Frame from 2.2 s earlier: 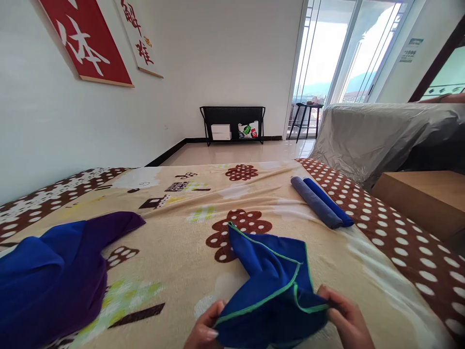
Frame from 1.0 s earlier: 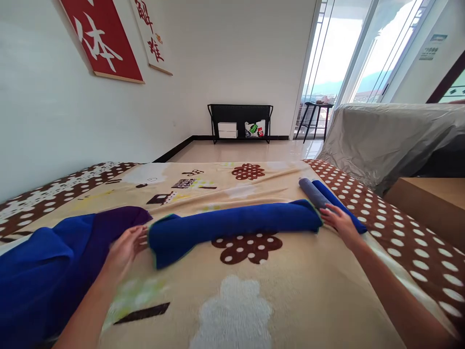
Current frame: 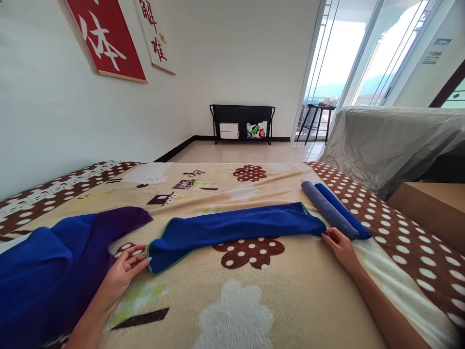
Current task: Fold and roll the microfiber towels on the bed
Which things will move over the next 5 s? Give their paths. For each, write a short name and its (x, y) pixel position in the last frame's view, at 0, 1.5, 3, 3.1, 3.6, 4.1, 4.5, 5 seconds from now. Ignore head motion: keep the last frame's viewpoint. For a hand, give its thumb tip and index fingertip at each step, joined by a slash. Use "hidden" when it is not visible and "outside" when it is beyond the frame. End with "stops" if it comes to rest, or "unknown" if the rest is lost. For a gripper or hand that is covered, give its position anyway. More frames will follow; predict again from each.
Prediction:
blue towel with green trim: (236, 226) (249, 289) (244, 269) (243, 267) (247, 271) (248, 287) stops
left hand: (154, 256)/(147, 248) (179, 229)/(172, 226) (185, 217)/(181, 217) (182, 217)/(178, 217) (180, 219)/(175, 215) (253, 233)/(251, 222) (188, 230)/(186, 220) (217, 228)/(216, 217)
right hand: (321, 236)/(324, 236) (324, 234)/(324, 233) (302, 211)/(303, 208) (302, 211)/(303, 208) (302, 215)/(304, 210) (249, 233)/(249, 221) (299, 222)/(299, 214) (275, 224)/(278, 214)

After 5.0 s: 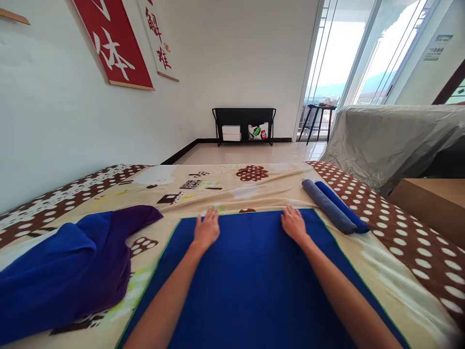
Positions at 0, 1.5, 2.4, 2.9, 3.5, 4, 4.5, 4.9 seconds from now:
left hand: (222, 223)/(221, 212) (198, 243)/(198, 229) unknown
right hand: (277, 218)/(279, 209) (309, 236)/(305, 223) unknown

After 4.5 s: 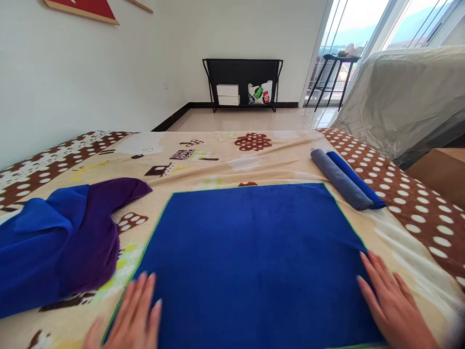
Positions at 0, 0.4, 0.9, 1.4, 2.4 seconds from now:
left hand: (175, 296)/(174, 264) (241, 248)/(242, 226) (219, 244)/(220, 222) (175, 227)/(172, 212) (184, 203)/(176, 193)
right hand: (356, 284)/(356, 252) (281, 241)/(277, 221) (287, 236)/(286, 216) (325, 215)/(325, 200) (309, 194)/(313, 184)

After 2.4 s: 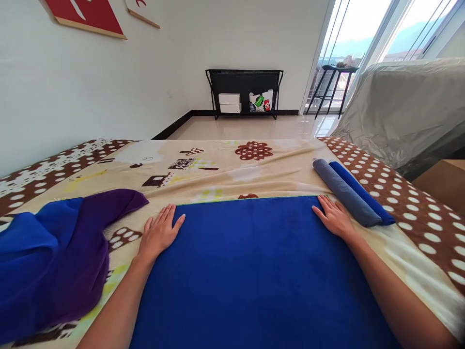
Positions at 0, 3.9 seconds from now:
blue towel with green trim: (252, 269) (287, 301)
left hand: (182, 217)/(174, 206) (218, 143)/(214, 140)

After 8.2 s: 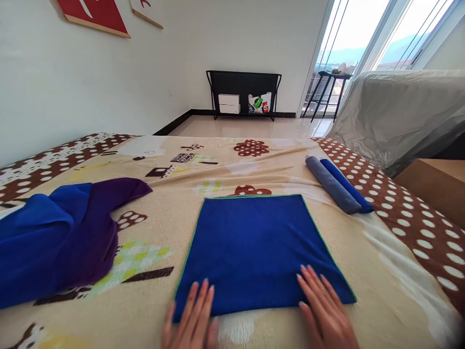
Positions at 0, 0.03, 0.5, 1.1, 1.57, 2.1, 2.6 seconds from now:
right hand: (304, 304)/(299, 277) (295, 302)/(287, 277) (316, 277)/(318, 251) (293, 264)/(291, 238) (263, 257)/(256, 234) (270, 233)/(265, 215) (292, 204)/(292, 192)

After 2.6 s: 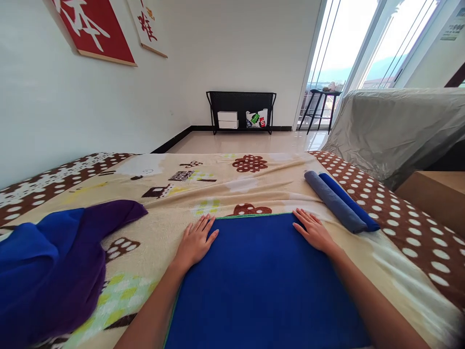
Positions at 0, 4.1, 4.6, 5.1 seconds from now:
left hand: (216, 231)/(215, 217) (252, 340)/(263, 330) unknown
right hand: (295, 224)/(293, 211) (284, 339)/(269, 323) (357, 346)/(334, 324) (366, 338)/(348, 316)

